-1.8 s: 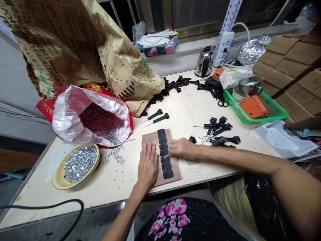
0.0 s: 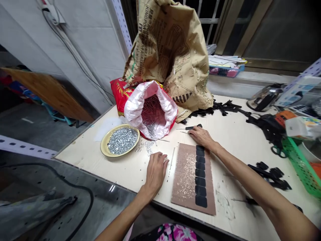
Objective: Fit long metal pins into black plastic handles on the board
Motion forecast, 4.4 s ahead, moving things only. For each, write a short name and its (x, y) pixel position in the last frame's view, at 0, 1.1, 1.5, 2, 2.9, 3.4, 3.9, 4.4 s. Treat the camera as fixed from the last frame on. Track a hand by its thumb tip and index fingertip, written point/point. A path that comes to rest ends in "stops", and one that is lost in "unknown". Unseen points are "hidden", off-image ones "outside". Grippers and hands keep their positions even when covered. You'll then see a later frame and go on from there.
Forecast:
black plastic handle with metal pin: (193, 132) (204, 139) (198, 149) (182, 159) (194, 165) (198, 166) stops
left hand: (167, 160)/(168, 156) (150, 161)/(153, 158) (155, 157)/(156, 158) (161, 153)/(161, 151) (172, 156)/(172, 156) (176, 157)/(175, 158) (178, 158)/(176, 159) (180, 159)/(179, 161)
right hand: (191, 134)/(189, 133) (201, 138)/(199, 136) (193, 147)/(188, 145) (175, 157)/(171, 155) (181, 161)/(180, 162) (184, 162)/(182, 161) (184, 162)/(184, 163) (186, 163)/(185, 165)

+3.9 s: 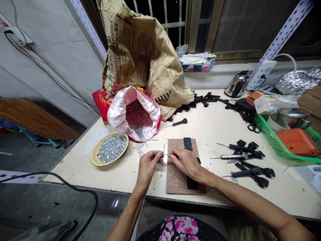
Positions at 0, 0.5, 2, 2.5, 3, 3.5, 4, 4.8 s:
black plastic handle with metal pin: (182, 157) (184, 157) (208, 143) (208, 148) (211, 159) (210, 158) (216, 165) (211, 156)
left hand: (164, 153)/(164, 154) (166, 153)/(166, 156) (180, 159)/(177, 149) (182, 161)/(180, 150) (182, 161)/(181, 150) (182, 161)/(180, 151) (181, 162)/(180, 151) (148, 162)/(149, 156)
right hand: (170, 155)/(171, 157) (173, 156)/(173, 158) (195, 148)/(195, 149) (198, 154)/(199, 157) (200, 160)/(203, 165) (198, 160)/(200, 163) (206, 168)/(208, 171) (173, 125)/(173, 127)

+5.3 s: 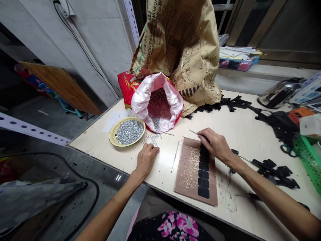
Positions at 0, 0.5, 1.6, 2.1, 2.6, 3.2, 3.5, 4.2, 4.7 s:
black plastic handle with metal pin: (206, 139) (193, 154) (188, 158) (184, 157) (185, 157) (193, 157) (194, 158) (194, 162) (193, 169)
left hand: (158, 150)/(159, 150) (157, 151)/(156, 151) (158, 152)/(160, 152) (166, 148)/(167, 148) (167, 151)/(168, 149) (169, 151)/(170, 150) (172, 152)/(174, 152) (173, 152)/(174, 156) (169, 159)/(172, 164)
right hand: (201, 138)/(197, 136) (189, 154)/(185, 153) (182, 156)/(177, 155) (177, 155)/(173, 152) (178, 155)/(174, 153) (180, 154)/(178, 154) (182, 157)/(179, 157) (180, 158)/(179, 158) (179, 165)/(175, 165)

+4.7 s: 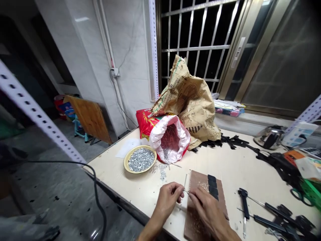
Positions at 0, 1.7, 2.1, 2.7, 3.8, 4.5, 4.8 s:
black plastic handle with metal pin: (206, 202) outside outside (244, 208) (233, 191) (232, 206) (233, 208)
left hand: (183, 186)/(185, 192) (193, 230)/(197, 237) (212, 219)/(210, 226) (217, 186)/(216, 186) (202, 209)/(204, 193) (203, 209)/(207, 193) (202, 211)/(207, 194)

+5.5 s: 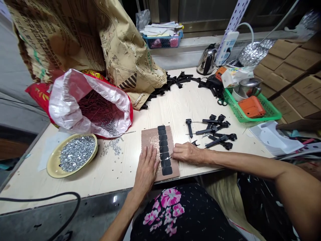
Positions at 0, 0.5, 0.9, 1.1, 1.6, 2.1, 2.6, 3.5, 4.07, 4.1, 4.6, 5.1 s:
black plastic handle with metal pin: (190, 128) (190, 128) (190, 128) (190, 128) (179, 120) (181, 115) (182, 102) (200, 104) stops
black plastic handle with metal pin: (183, 151) (186, 157) hidden hidden hidden hidden hidden hidden hidden hidden hidden hidden
bunch of black handles with pins: (218, 131) (218, 131) (217, 128) (216, 127) (215, 125) (210, 112) (202, 115) (256, 125) (279, 191) (278, 191) hidden hidden
left hand: (158, 162)/(158, 149) (157, 161)/(160, 149) (193, 140)/(185, 140) (194, 136)/(189, 137) (190, 130)/(186, 135) (195, 126)/(191, 127) (195, 114)/(191, 115) (204, 130)/(199, 123) (221, 154)/(215, 145) (220, 154)/(215, 146) (218, 158)/(213, 151) (190, 154)/(190, 150)
right hand: (174, 155)/(176, 156) (177, 160)/(179, 160) (215, 143)/(208, 125) (214, 140)/(204, 125) (206, 132)/(205, 129) (202, 109)/(198, 101) (189, 103)/(188, 103) (240, 119)/(245, 122) (274, 182)/(288, 179) (273, 182)/(289, 180) (269, 160)/(272, 151) (207, 115)/(203, 115)

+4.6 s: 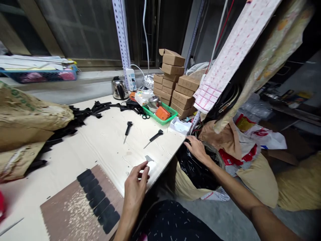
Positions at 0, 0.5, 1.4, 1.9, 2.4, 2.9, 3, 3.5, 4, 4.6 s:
brown board with black pads: (83, 209) (83, 209) (83, 209) (83, 209) (83, 209) (83, 209) (83, 209) (83, 209) (83, 209) (80, 240)
left hand: (150, 167)/(149, 163) (126, 184)/(128, 179) (142, 184)/(142, 178) (145, 183)/(143, 178) (158, 180)/(154, 176) (159, 179)/(157, 176) (159, 179)/(158, 176) (159, 182)/(159, 179) (118, 225)/(123, 209) outside
right hand: (185, 144)/(184, 137) (137, 136)/(134, 137) (196, 156)/(202, 150) (190, 151)/(191, 148) (190, 144)/(192, 142) (189, 151)/(188, 144) (188, 151)/(188, 147) (190, 145)/(190, 145) unknown

